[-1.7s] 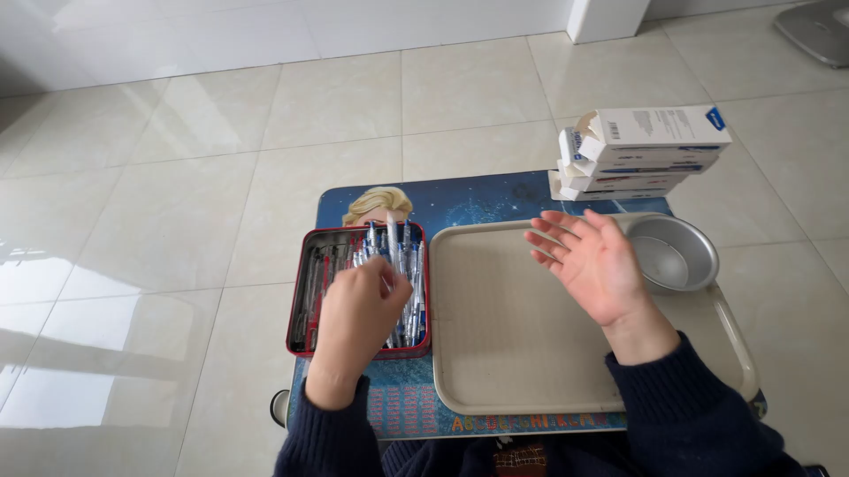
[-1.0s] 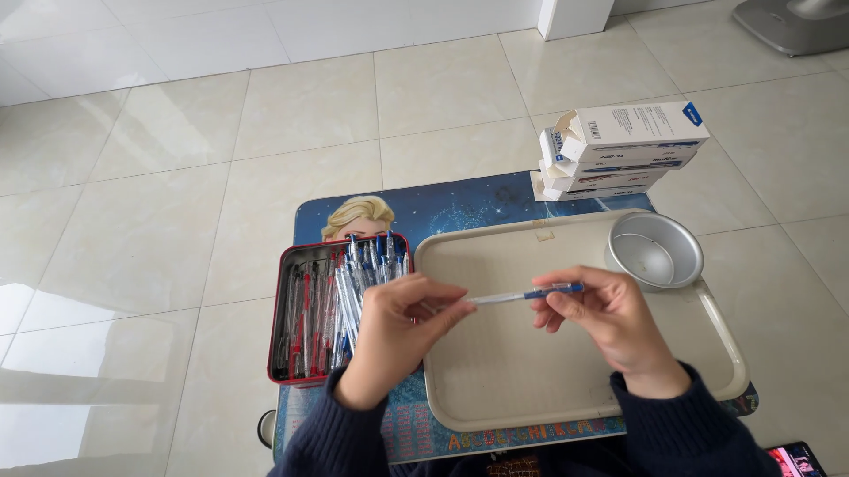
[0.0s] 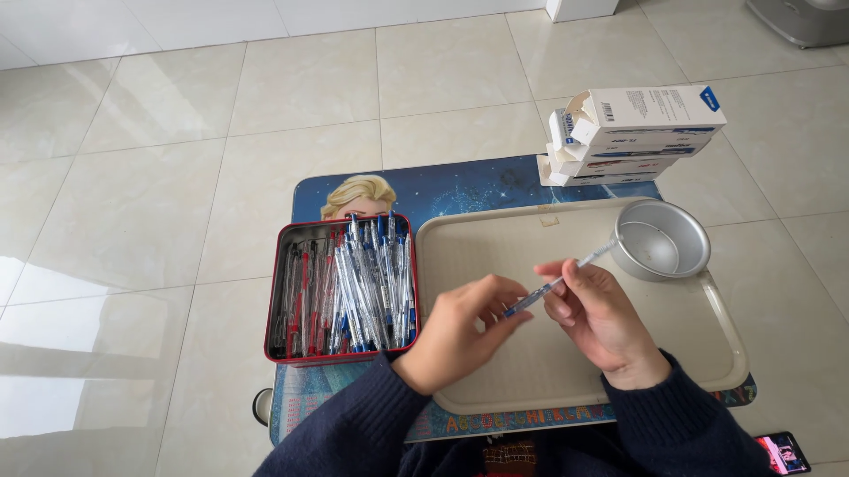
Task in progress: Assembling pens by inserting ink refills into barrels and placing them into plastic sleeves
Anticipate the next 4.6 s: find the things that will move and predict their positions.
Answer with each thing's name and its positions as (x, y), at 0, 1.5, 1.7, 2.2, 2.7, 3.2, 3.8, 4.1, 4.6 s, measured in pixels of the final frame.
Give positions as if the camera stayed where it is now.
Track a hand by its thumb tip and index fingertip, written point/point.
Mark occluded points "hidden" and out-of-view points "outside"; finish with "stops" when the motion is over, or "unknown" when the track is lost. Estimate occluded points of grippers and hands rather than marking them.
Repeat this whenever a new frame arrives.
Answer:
red tin of pens: (342, 289) (342, 289) (342, 289) (342, 289) (342, 289) (342, 289) (347, 288) (338, 258) (335, 221)
clear pen barrel: (568, 274) (572, 294) (568, 287) (573, 281) (582, 287) (585, 287) (585, 285) (576, 286) (593, 322)
blue pen plunger: (515, 309) (513, 295) (513, 289) (492, 275) (450, 273) (460, 263) (437, 259) stops
left hand: (523, 316)/(523, 289) (498, 289)/(499, 310) (490, 284)/(491, 296) (467, 277)/(465, 284) (459, 297)/(464, 302) (477, 299)/(482, 285) (439, 333)/(412, 281) (420, 294)/(421, 261) (435, 301)/(428, 268)
right hand: (570, 264)/(539, 266) (546, 292)/(534, 289) (552, 284)/(539, 284) (573, 269)/(558, 273) (564, 278)/(552, 279) (563, 279)/(551, 278) (565, 282)/(553, 281) (557, 283)/(544, 282) (567, 320)/(553, 317)

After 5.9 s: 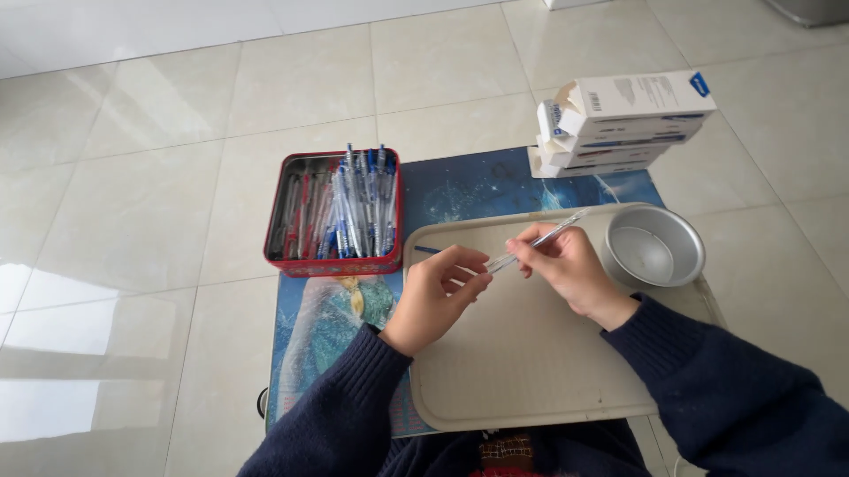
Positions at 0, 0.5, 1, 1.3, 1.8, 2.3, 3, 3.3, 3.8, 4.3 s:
round metal bowl: (654, 246) (654, 246) (654, 246) (654, 246) (654, 246) (654, 246) (659, 223) (658, 222) (649, 219) (649, 219)
clear pen barrel: (533, 244) (571, 221) (585, 208) (591, 200) (591, 193) (715, 204) (713, 184) (711, 183) (703, 255) (695, 325)
small metal spring: hidden hidden hidden hidden (539, 247) (657, 230) hidden hidden hidden hidden
left hand: (487, 281)/(485, 261) (485, 286)/(500, 280) (482, 284)/(498, 279) (481, 286)/(496, 281) (478, 281)/(496, 277) (480, 282)/(494, 279) (478, 281)/(491, 280) stops
right hand: (511, 247)/(515, 257) (542, 221)/(537, 235) (578, 195)/(545, 225) (579, 197)/(568, 230) (558, 238)/(612, 242) (676, 242)/(729, 252) (679, 214)/(727, 225) (671, 215)/(724, 223) (740, 278)/(727, 304) (683, 315)/(713, 341)

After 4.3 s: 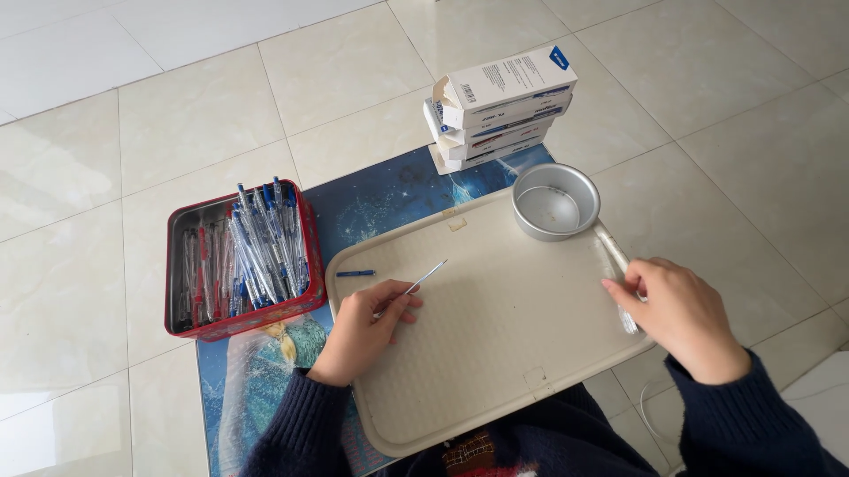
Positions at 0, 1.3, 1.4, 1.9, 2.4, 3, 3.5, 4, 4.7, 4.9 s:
beige plastic tray: (494, 315) (494, 315) (494, 315) (494, 315) (494, 315) (494, 315) (511, 306) (504, 300) (492, 297) (492, 297)
round metal bowl: (556, 203) (587, 174) (589, 171) (603, 150) (413, 178) (421, 175) stops
clear pen barrel: (621, 294) (586, 301) stops
thin ink refill: (413, 288) (356, 368) (356, 367) (349, 371) (337, 380) stops
left hand: (405, 303)/(419, 296) (395, 386)/(381, 415) (394, 386)/(380, 413) (396, 385)/(379, 412) (400, 385)/(384, 412) (385, 379)/(373, 402) (322, 365)/(321, 371) (273, 317)/(261, 317) (258, 286)/(256, 302) (283, 252)/(276, 272)
right hand: (609, 287)/(639, 306) (629, 175)/(637, 197) (628, 173)/(635, 196) (652, 158)/(644, 165) (450, 169)/(448, 188) (557, 187)/(570, 206) (640, 244)/(615, 235) (619, 245)/(615, 229) (613, 222)/(625, 182) (535, 229)/(507, 195)

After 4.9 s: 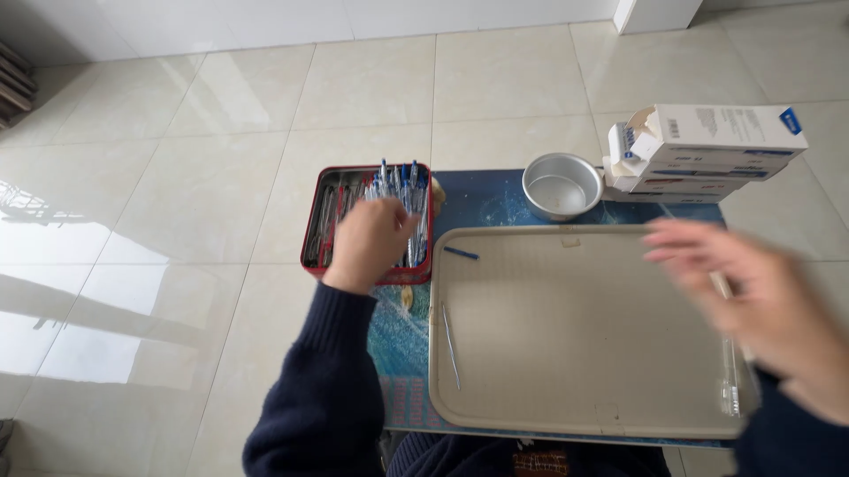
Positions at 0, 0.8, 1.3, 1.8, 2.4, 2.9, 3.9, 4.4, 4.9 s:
clear pen barrel: hidden hidden (429, 207) (427, 206) (598, 345) (594, 340) (592, 329) stops
blue pen plunger: hidden hidden hidden hidden hidden (530, 338) (477, 286) (478, 266) (473, 252)
left hand: (411, 217)/(398, 232) (420, 250)/(410, 249) (427, 241)/(414, 253) (429, 244)/(414, 254) (539, 361)/(538, 362) (519, 350)/(521, 340) (465, 306)/(464, 299) (463, 279)/(472, 263) (450, 329)/(462, 321)
right hand: (675, 276)/(652, 233) (587, 326)/(575, 310) (559, 304)/(550, 305) (559, 301)/(548, 309) (555, 366)/(541, 347) (566, 352)/(557, 335) (572, 339)/(561, 325) stops

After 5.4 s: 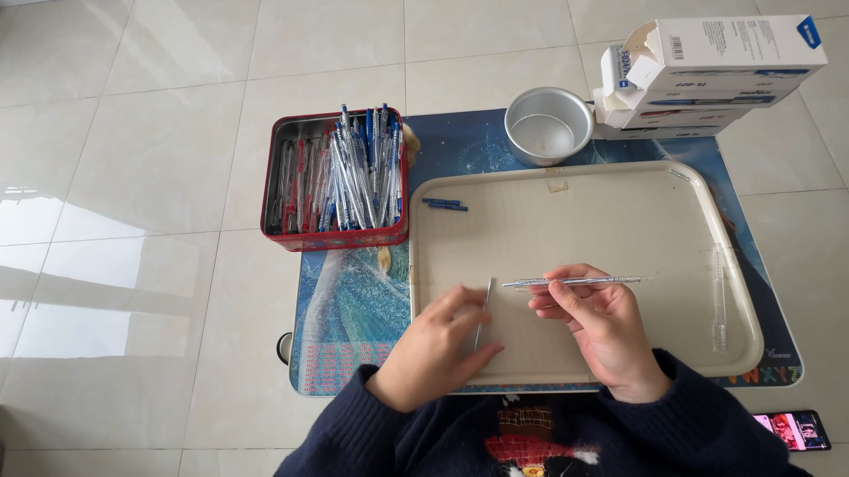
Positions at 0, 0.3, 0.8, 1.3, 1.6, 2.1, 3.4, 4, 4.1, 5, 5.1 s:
thin ink refill: (483, 315) (486, 307) (478, 361) stops
clear pen barrel: (577, 281) (576, 280) (596, 290) (646, 297) (697, 288) hidden hidden (719, 130) (731, 126) (722, 262) (724, 287)
thin ink refill: hidden hidden hidden (501, 305) (504, 298) (501, 324) (472, 355) stops
small metal spring: hidden hidden hidden hidden hidden (513, 281) (534, 254) (675, 171) (698, 158) (684, 177) (684, 177)
left hand: (496, 346)/(488, 325) (461, 335)/(478, 318) (475, 358)/(482, 331) (484, 322)/(497, 307) (473, 313)/(484, 304) (470, 326)/(474, 323) (438, 337)/(452, 332) (434, 331)/(447, 329) (434, 331)/(446, 329) (381, 250)/(388, 234) (351, 181)/(342, 177)
right hand: (556, 292)/(545, 278) (557, 292)/(548, 278) (545, 297)/(537, 286) (556, 307)/(550, 298) (600, 289)/(585, 284) (602, 273)/(583, 290) (540, 264)/(537, 260) (682, 166)/(682, 170) (684, 167)/(692, 163) (685, 276)/(712, 284) (665, 284)/(686, 280)

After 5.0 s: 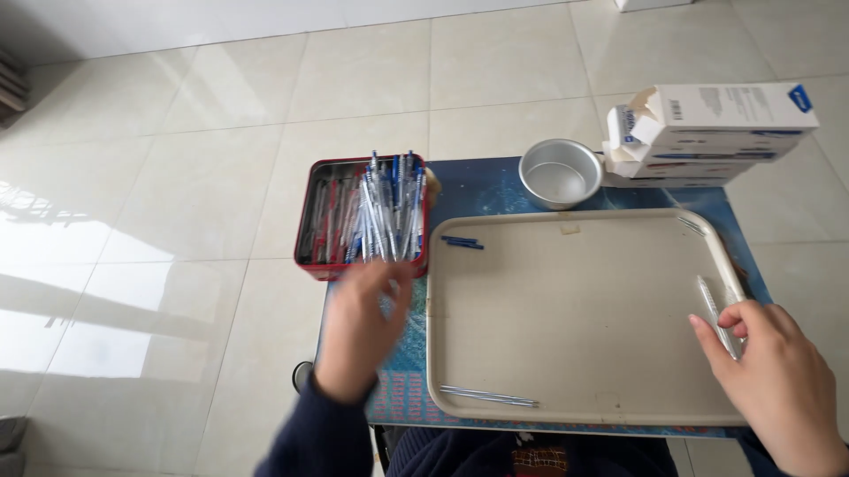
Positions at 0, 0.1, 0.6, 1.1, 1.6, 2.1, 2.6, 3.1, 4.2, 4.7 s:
clear pen barrel: (718, 318) (716, 342) stops
clear pen barrel: hidden hidden (351, 188) (536, 331) (542, 330) (544, 328) (542, 319) (537, 326) (573, 348) (712, 242)
blue pen plunger: hidden hidden (346, 165) (491, 324) (502, 322) (485, 317) (468, 271) (459, 246) stops
left hand: (404, 290)/(411, 276) (380, 226)/(372, 222) (357, 178)/(354, 184) (507, 341)/(507, 323) (499, 333)/(499, 321) (470, 315)/(466, 319) (448, 293)/(450, 285) (495, 307)/(504, 297) (475, 352)/(489, 343) (471, 356)/(482, 345)
right hand: (704, 331)/(733, 340) (683, 337)/(705, 334) (596, 350)/(604, 342) (535, 342)/(528, 323) (539, 341)/(536, 324) (541, 340)/(540, 325) (546, 334)/(545, 319) (553, 347)/(537, 331) (559, 356)/(541, 335) (696, 247)/(720, 262)

